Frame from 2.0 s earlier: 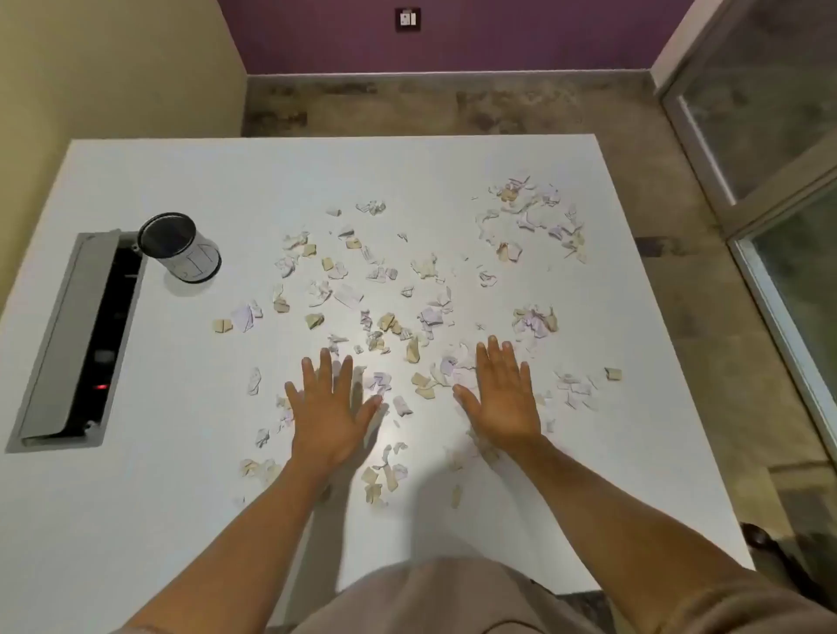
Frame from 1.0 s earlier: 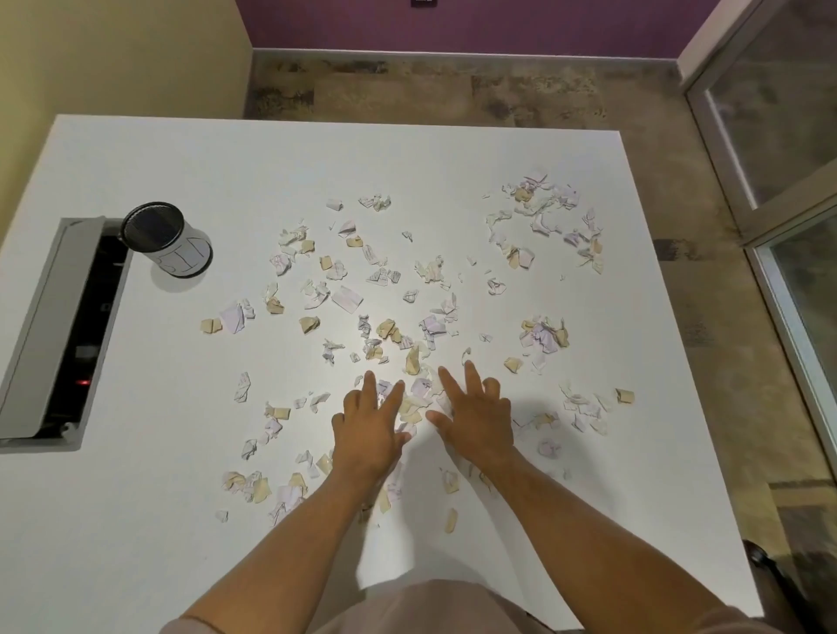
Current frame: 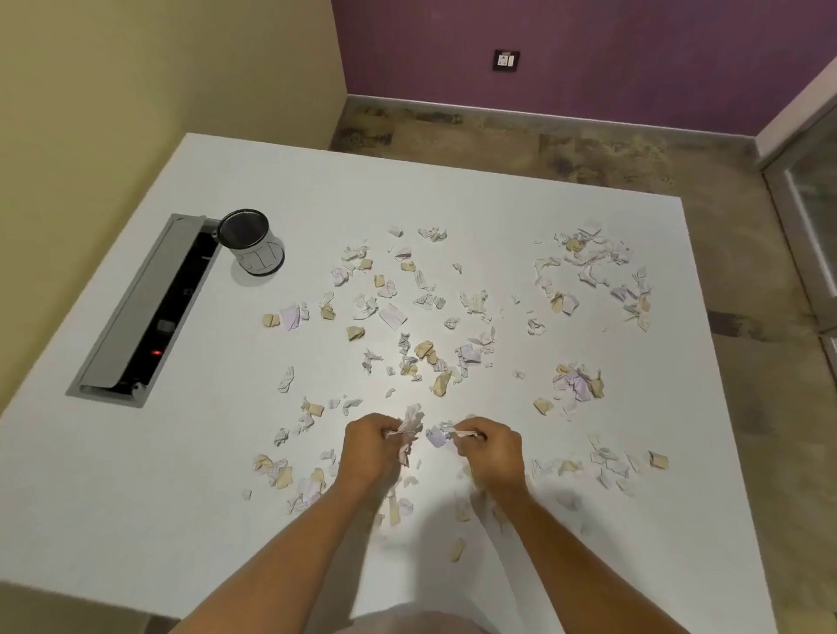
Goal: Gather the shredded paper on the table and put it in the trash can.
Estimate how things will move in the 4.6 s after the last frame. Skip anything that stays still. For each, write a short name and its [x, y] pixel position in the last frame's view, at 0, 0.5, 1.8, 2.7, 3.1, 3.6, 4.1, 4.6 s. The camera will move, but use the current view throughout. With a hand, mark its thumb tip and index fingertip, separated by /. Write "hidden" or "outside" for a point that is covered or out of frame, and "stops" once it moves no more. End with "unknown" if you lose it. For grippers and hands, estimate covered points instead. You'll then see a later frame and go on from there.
bunch of paper scraps: [421, 431] [348, 372] [250, 233] [248, 241] stops
bunch of paper scraps: [425, 358] [425, 358] [425, 358] [425, 358] [411, 349] [391, 351] [385, 369] [381, 380]
left hand: [406, 432]/[399, 427] [326, 366]/[324, 364] [215, 226]/[219, 218] [273, 305]/[267, 290] [312, 325]/[285, 296] [367, 361]/[358, 315] [372, 396]/[389, 350] [354, 393]/[355, 393]
right hand: [460, 439]/[451, 434] [371, 375]/[380, 368] [240, 221]/[243, 213] [331, 280]/[334, 272] [427, 342]/[464, 335] [389, 352]/[419, 329] [374, 379]/[398, 349] [384, 384]/[387, 393]

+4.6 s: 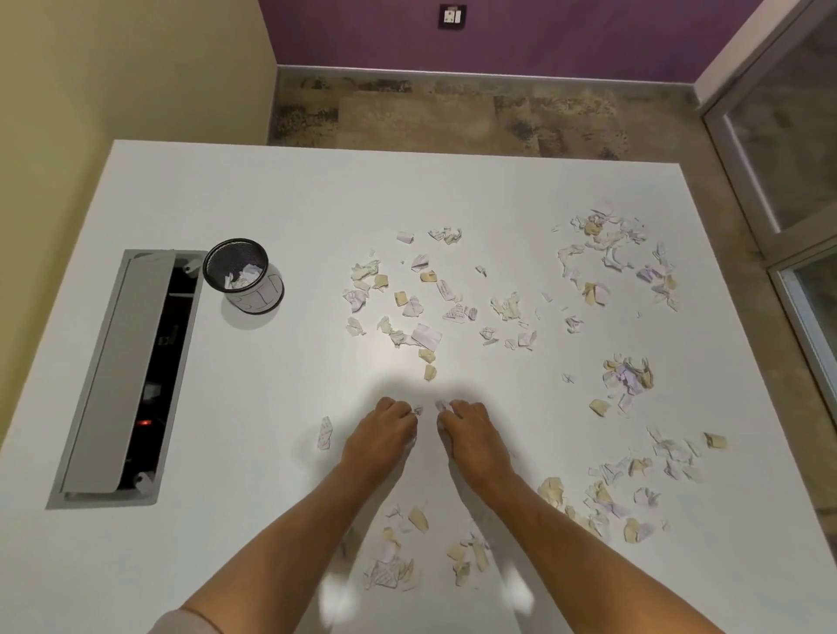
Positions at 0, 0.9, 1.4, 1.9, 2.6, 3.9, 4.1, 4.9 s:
bunch of paper scraps: [429, 410] [358, 341] [313, 306] [238, 270] stops
bunch of paper scraps: [421, 327] [421, 327] [421, 327] [421, 327] [421, 327] [414, 312] [419, 314] [417, 351]
left hand: [410, 434]/[410, 434] [286, 307]/[284, 298] [229, 260]/[227, 234] [204, 275]/[199, 261] [226, 316]/[229, 308] [386, 307]/[359, 282] [395, 292]/[364, 266] [423, 375]/[409, 334]
right hand: [442, 419]/[444, 426] [352, 340]/[356, 329] [299, 309]/[303, 296] [235, 266]/[235, 252] [314, 275]/[294, 268] [478, 313]/[506, 292] [473, 307]/[501, 288] [417, 372]/[433, 329]

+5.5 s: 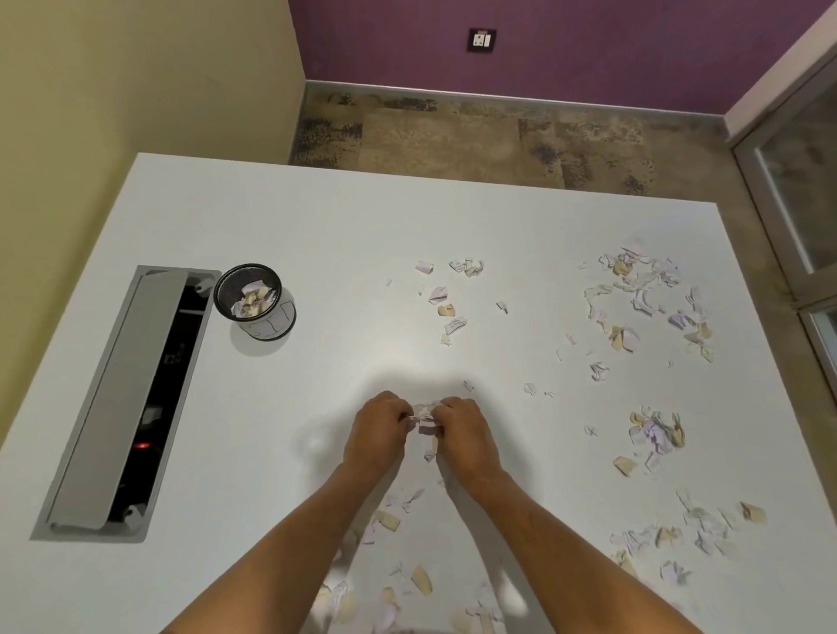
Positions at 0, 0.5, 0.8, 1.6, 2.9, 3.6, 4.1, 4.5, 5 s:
bunch of paper scraps: [424, 418] [394, 385] [336, 347] [255, 284] [251, 294] stops
bunch of paper scraps: [447, 290] [447, 290] [447, 290] [447, 290] [447, 290] [448, 303] [468, 373] [469, 367] [489, 371]
left hand: [410, 417]/[413, 419] [369, 376]/[366, 375] [298, 325]/[292, 324] [223, 283]/[231, 273] [412, 325]/[387, 293] [464, 316]/[452, 277] [476, 386]/[467, 345] [478, 402]/[443, 341] [489, 398]/[477, 353]
right hand: [446, 421]/[436, 420] [398, 396]/[402, 399] [335, 352]/[337, 351] [257, 286]/[260, 282] [492, 312]/[504, 294] [460, 294]/[454, 274] [482, 372]/[475, 344] [579, 354]/[607, 338] [504, 387]/[508, 353]

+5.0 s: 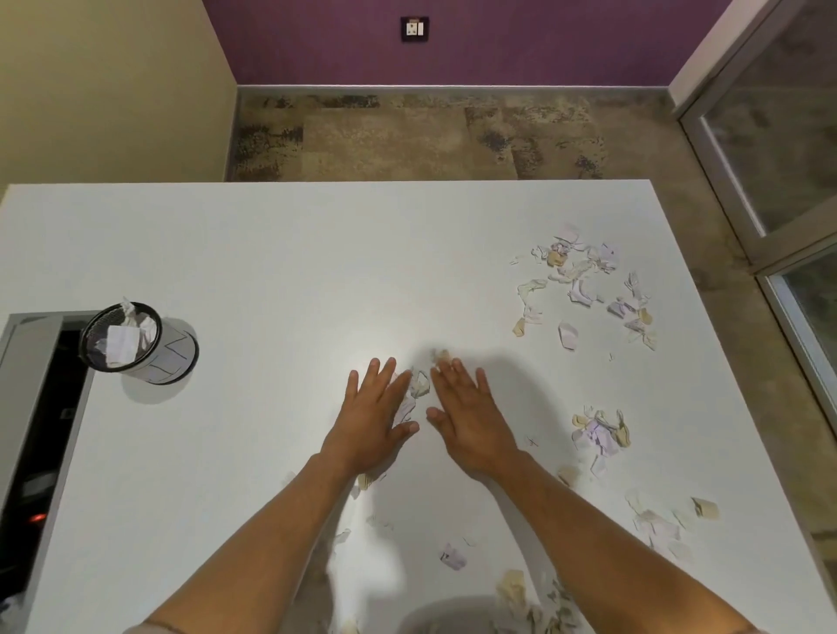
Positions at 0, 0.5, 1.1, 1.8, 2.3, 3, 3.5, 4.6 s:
bunch of paper scraps: [417, 388] [420, 399] [412, 418] [288, 411] [109, 335] [109, 336] hidden hidden
left hand: [418, 419]/[404, 369] [410, 425]/[416, 374] [389, 428]/[393, 438] [271, 406]/[268, 396] [105, 327]/[89, 320] [92, 320]/[95, 310] [142, 339]/[150, 348] [144, 338]/[159, 341]
right hand: [432, 405]/[436, 366] [418, 415]/[432, 360] [435, 436]/[431, 443] [325, 408]/[323, 398] [142, 336]/[147, 324] [159, 322]/[149, 311] [166, 343]/[155, 321] [162, 346]/[155, 323]

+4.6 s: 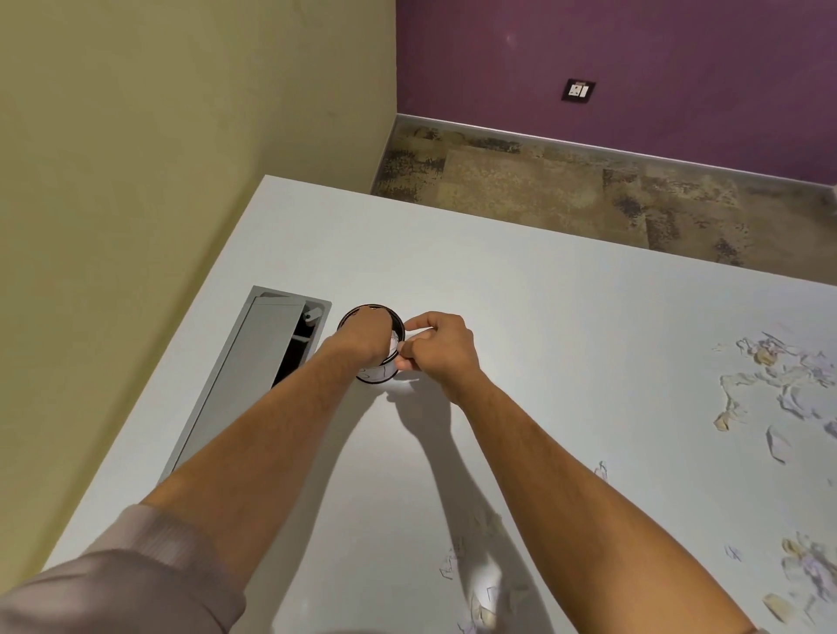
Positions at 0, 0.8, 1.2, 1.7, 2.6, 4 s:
bunch of paper scraps: hidden hidden outside outside outside [534, 601]
left hand: [379, 341]/[385, 345] [379, 335]/[383, 338] [440, 409]/[446, 399] [506, 556]/[493, 503] [599, 628]/[578, 544] outside/[530, 614]
right hand: [409, 355]/[406, 333] [411, 349]/[416, 341] [467, 400]/[464, 400] [581, 543]/[585, 514] [605, 619]/[587, 551] outside/[683, 631]

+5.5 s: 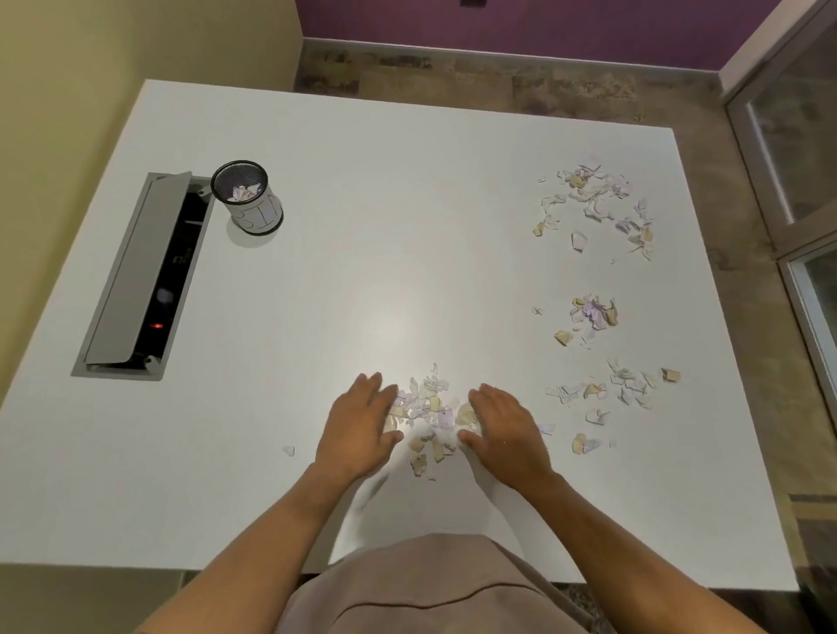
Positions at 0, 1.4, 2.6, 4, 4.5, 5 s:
bunch of paper scraps: [428, 416] [431, 419] [315, 251] [282, 215] [301, 223] hidden
left hand: [403, 435]/[394, 388] [409, 412]/[412, 416] [258, 205]/[253, 201] [216, 186]/[223, 176] [244, 187]/[251, 181] [249, 190]/[259, 191]
right hand: [461, 436]/[474, 397] [456, 418]/[449, 422] [290, 222]/[297, 215] [235, 170]/[226, 157] [271, 179]/[270, 173] [277, 180]/[267, 175]

